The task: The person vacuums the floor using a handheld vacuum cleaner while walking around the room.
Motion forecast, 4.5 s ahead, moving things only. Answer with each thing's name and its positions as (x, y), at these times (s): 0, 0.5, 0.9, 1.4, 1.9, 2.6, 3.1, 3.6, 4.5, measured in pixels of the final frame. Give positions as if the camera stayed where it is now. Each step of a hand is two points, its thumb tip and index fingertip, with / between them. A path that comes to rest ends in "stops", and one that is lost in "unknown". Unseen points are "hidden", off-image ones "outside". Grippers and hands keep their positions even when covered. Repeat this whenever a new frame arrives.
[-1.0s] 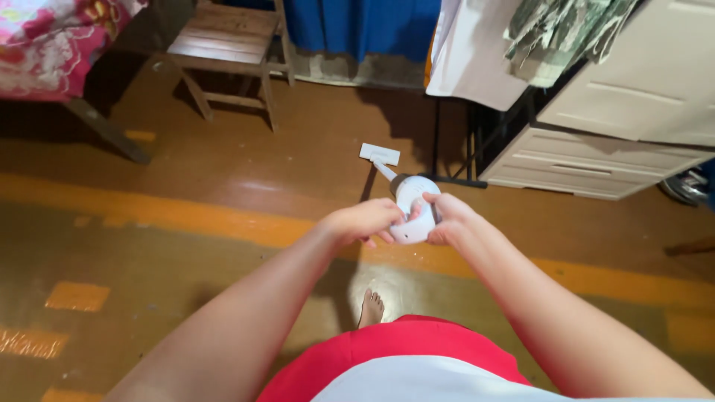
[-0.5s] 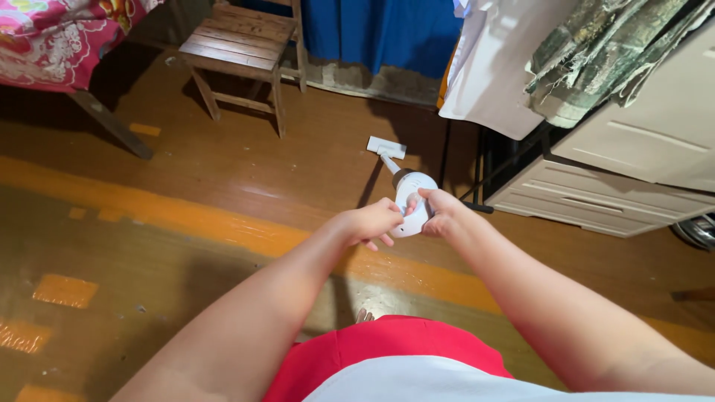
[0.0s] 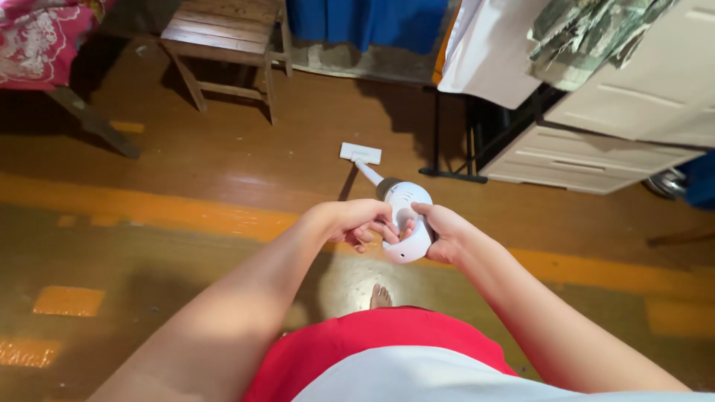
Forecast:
white stick vacuum cleaner: (399, 197) (335, 231) (314, 191) (304, 135) (296, 124) (230, 184) (191, 187) (208, 138) (184, 147)
left hand: (387, 221)/(392, 234) (320, 266)/(323, 277) (303, 223)/(306, 236) (288, 162)/(294, 171) (279, 154)/(286, 163) (207, 203)/(217, 220) (185, 219)/(192, 231) (188, 172)/(203, 181) (150, 174)/(163, 188)
right hand: (416, 206)/(403, 216) (351, 241)/(338, 253) (332, 200)/(317, 213) (323, 145)/(313, 154) (314, 138)/(305, 145) (254, 196)/(239, 206) (218, 200)/(205, 211) (232, 151)/(225, 161) (211, 163)/(203, 172)

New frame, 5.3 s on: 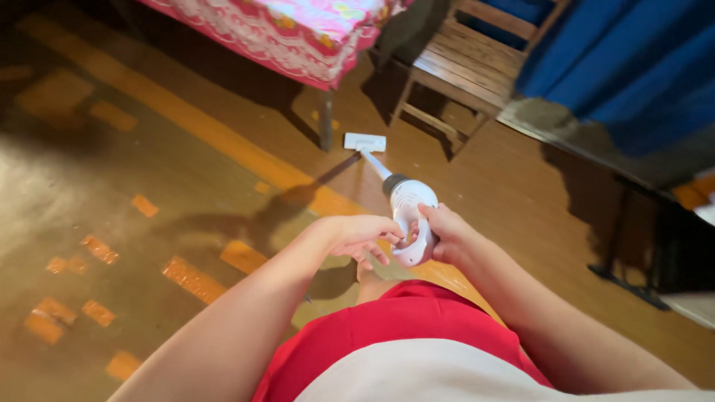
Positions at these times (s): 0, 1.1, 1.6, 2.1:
white stick vacuum cleaner: (408, 193) (390, 108) (376, 140) (366, 159)
left hand: (402, 233)/(405, 243) (380, 130)/(380, 136) (366, 153)/(362, 171) (358, 177)/(354, 195)
right hand: (420, 204)/(417, 210) (401, 125)/(393, 133) (393, 158)/(377, 165) (383, 175)/(369, 185)

